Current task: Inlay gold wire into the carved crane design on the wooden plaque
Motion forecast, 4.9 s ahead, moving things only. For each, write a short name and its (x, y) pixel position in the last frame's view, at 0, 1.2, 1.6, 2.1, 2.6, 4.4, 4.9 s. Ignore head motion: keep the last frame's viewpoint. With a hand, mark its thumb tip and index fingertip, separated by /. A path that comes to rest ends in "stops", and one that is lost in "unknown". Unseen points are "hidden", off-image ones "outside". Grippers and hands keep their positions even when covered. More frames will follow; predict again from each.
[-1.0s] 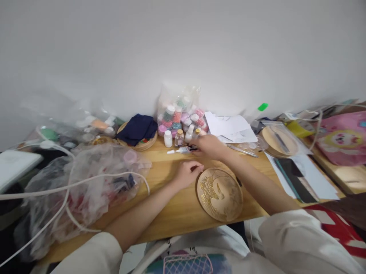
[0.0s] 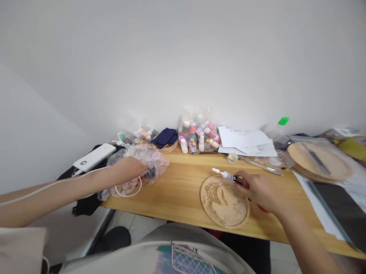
B-7000 glue tube: (233, 178) (220, 176) (218, 175) (238, 175) (239, 178) hidden hidden
right hand: (236, 182)/(235, 180) (229, 184)/(231, 184) (227, 183)/(227, 186) (242, 173)/(226, 183) (239, 180)/(235, 183) unknown

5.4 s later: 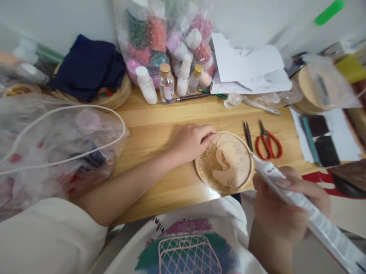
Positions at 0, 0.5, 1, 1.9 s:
B-7000 glue tube: (309, 213) (301, 199) (277, 190) (252, 181)
right hand: (291, 203)/(274, 187) (260, 177)/(274, 174) (238, 176)/(242, 171) (218, 172)/(221, 166)

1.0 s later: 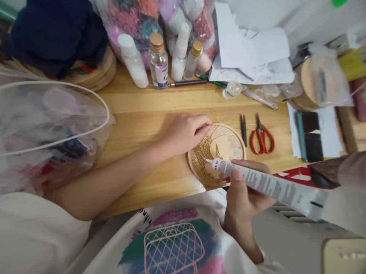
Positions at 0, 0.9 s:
B-7000 glue tube: (269, 185) (244, 175)
right hand: (231, 170)/(235, 165) (211, 165)/(214, 159)

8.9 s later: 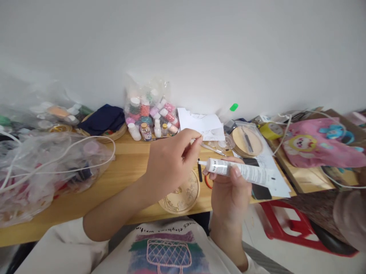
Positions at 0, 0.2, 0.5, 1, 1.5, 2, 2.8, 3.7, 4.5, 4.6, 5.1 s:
B-7000 glue tube: (237, 170) (232, 165) (196, 157) (163, 151) (162, 148) (157, 148) stops
black tweezers: (200, 172) (200, 172) (200, 172) (200, 172) (200, 170) (204, 168) (195, 166) hidden (174, 177) stops
left hand: (196, 139)/(197, 145) (194, 140)/(194, 143) (184, 140)/(182, 144) (154, 137)/(153, 139) (155, 136)/(155, 140) (176, 157)/(176, 164) (154, 169)/(159, 167) (158, 176)/(163, 175) (158, 182)/(166, 179) stops
right hand: (231, 162)/(225, 161) (220, 159)/(215, 157) (194, 155)/(181, 163) (205, 164)/(204, 163) (202, 166)/(202, 165) (205, 161)/(205, 165) (197, 160)/(201, 154) unknown

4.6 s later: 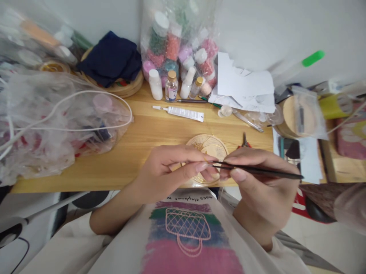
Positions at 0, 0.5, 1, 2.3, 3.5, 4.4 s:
black tweezers: (259, 171) (258, 170) (257, 170) (209, 151) stops
left hand: (207, 165)/(222, 163) (207, 165)/(222, 165) (208, 166)/(224, 166) (188, 177)/(185, 162) (188, 174)/(184, 158) (187, 173)/(184, 158)
right hand: (227, 170)/(232, 161) (228, 169)/(233, 162) (232, 169)/(234, 163) (195, 157)/(195, 157) stops

